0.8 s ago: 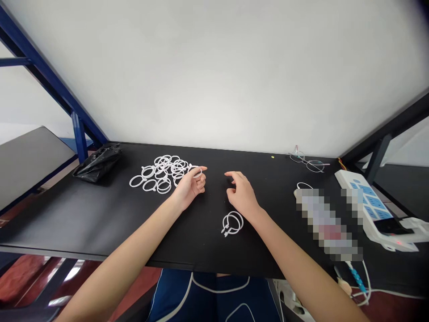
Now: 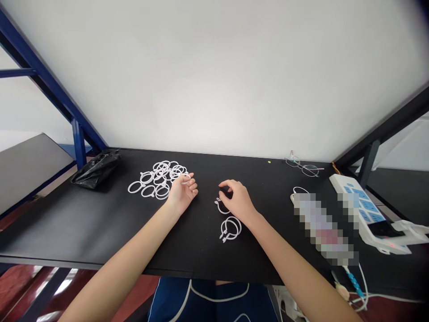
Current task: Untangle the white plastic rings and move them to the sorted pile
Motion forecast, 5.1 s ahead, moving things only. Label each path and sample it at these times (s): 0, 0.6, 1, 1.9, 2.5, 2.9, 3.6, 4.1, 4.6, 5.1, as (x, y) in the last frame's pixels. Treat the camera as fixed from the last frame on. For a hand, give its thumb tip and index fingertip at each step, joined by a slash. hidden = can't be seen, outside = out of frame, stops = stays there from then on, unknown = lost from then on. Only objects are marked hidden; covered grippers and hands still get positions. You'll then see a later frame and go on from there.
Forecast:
white plastic ring: (223, 205) (221, 197) (218, 198) (219, 198) (220, 194) (219, 194) (218, 195) (213, 190) (205, 189) (207, 185)
left hand: (193, 178)/(192, 175) (194, 175)/(188, 179) (193, 172)/(189, 177) (205, 177)/(202, 186) (211, 195)/(214, 191) (216, 194)/(214, 189) (220, 193)/(217, 188) (213, 182)/(213, 185) (207, 177)/(209, 179) (212, 183)/(212, 181)
right hand: (222, 191)/(219, 189) (216, 193)/(212, 194) (217, 197)/(210, 195) (216, 193)/(211, 194) (219, 191)/(213, 192) (216, 191)/(213, 192) (221, 190)/(213, 192) (220, 189)/(214, 191) (217, 194)/(213, 195) (217, 194)/(212, 195)

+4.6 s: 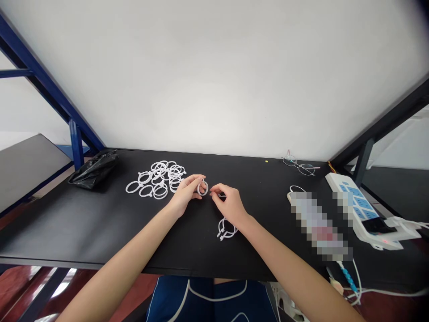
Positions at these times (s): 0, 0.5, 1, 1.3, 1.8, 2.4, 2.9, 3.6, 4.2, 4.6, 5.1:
white plastic ring: (202, 188) (204, 184) (205, 182) (208, 183) (209, 188) (209, 188) (211, 183) (207, 184) (203, 187) stops
left hand: (204, 176)/(206, 178) (209, 182)/(209, 180) (212, 188)/(214, 183) (213, 189)/(214, 184) (214, 192)/(213, 185) (214, 193)/(213, 184) (214, 183)/(217, 183) (213, 186)/(211, 184) (212, 181)/(208, 194) (214, 184)/(211, 194) (205, 176)/(208, 195)
right hand: (214, 193)/(210, 193) (214, 193)/(209, 194) (212, 192)/(210, 188) (214, 191)/(211, 188) (213, 190)/(211, 189) (213, 190)/(210, 191) (218, 184)/(215, 183) (215, 184)/(213, 185) (213, 187)/(210, 192) (215, 187)/(215, 197) (213, 189)/(214, 199)

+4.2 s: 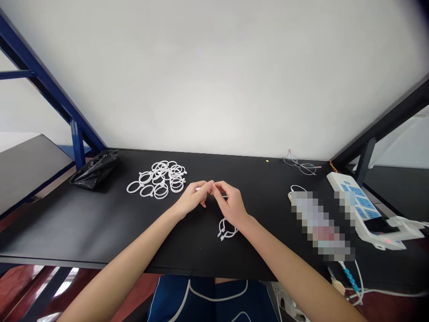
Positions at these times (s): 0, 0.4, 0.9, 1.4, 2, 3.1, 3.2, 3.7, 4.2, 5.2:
white plastic ring: (204, 187) (205, 188) (206, 190) (208, 190) (207, 190) (178, 176) (177, 175) (181, 175) (185, 175) (185, 175)
white plastic ring: hidden hidden hidden hidden hidden hidden hidden (217, 192) (218, 189) (213, 184)
left hand: (213, 181)/(209, 194) (214, 184)/(212, 194) (206, 176)/(209, 195) (208, 178)/(211, 193) (208, 178)/(211, 194) (176, 167)/(186, 171) (172, 168)/(186, 170) (175, 166)/(188, 170) (206, 177)/(205, 180) (211, 178)/(211, 187)
right hand: (214, 187)/(211, 192) (216, 187)/(216, 197) (214, 189)/(215, 199) (215, 188)/(218, 200) (215, 188)/(218, 200) (216, 187)/(221, 197) (216, 188)/(219, 197) (215, 196)/(212, 194) (215, 191)/(214, 190) (214, 186)/(215, 186)

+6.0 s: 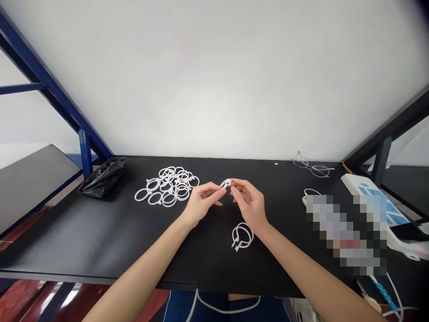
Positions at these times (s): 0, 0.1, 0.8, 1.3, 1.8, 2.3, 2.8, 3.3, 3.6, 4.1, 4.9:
white plastic ring: (226, 184) (224, 186) (215, 193) (216, 198) (214, 200) (216, 202) (216, 201) (199, 187) (192, 187) (189, 193) (184, 204)
left hand: (226, 191)/(226, 194) (226, 192)/(226, 195) (221, 188)/(221, 195) (218, 192)/(219, 200) (218, 194)/(219, 201) (219, 196)/(220, 206) (221, 195)/(218, 204) (190, 173)/(207, 191) (185, 172)/(192, 178) (173, 177)/(185, 177) (223, 208)/(227, 237)
right hand: (232, 188)/(230, 182) (231, 190)/(228, 183) (224, 192)/(224, 194) (226, 194)/(232, 205) (226, 196)/(232, 207) (227, 198)/(232, 210) (227, 195)/(235, 208) (240, 192)/(244, 214) (235, 194)/(225, 202) (232, 195)/(224, 201) (232, 237)/(224, 236)

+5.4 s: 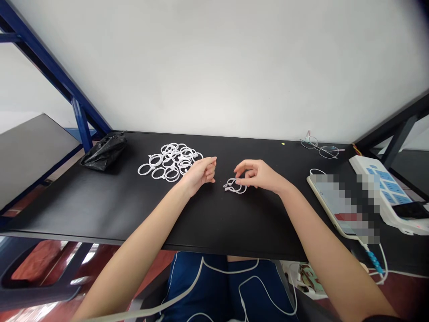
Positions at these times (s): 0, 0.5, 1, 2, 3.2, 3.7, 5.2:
white plastic ring: (237, 184) (235, 181) (231, 179) (232, 167) (240, 170) (234, 175) (218, 171)
white plastic ring: (234, 187) (236, 184) (229, 182) (223, 177) (219, 177) (223, 179) (223, 179)
left hand: (218, 157)/(213, 166) (220, 159)/(217, 167) (227, 169)/(223, 171) (226, 179)/(225, 172) (224, 173)/(222, 170) (233, 166)/(230, 170) (224, 165)/(221, 174)
right hand: (235, 182)/(235, 174) (234, 179)/(236, 180) (233, 177)/(236, 178) (234, 164)/(240, 168) (235, 167)/(239, 174) (232, 170)/(234, 173) (231, 167)/(231, 176)

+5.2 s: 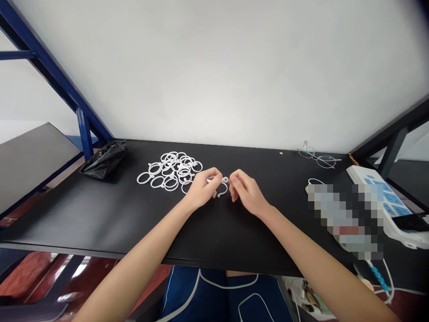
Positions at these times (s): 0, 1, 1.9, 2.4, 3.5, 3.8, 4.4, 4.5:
white plastic ring: (222, 189) (222, 189) (221, 197) (229, 186) (225, 170) (222, 168) (222, 167) (219, 165)
left hand: (223, 175)/(220, 184) (227, 179)/(227, 189) (197, 164)/(191, 163) (212, 166)/(210, 162) (228, 175)/(227, 165) (225, 171)/(225, 167) (223, 162)/(223, 172) (217, 161)/(216, 173)
right hand: (230, 177)/(229, 186) (233, 182)/(236, 197) (214, 199)/(213, 199) (237, 165)/(231, 173) (239, 155)/(237, 162) (228, 161)/(226, 163) (227, 162)/(224, 168) (227, 164)/(224, 173)

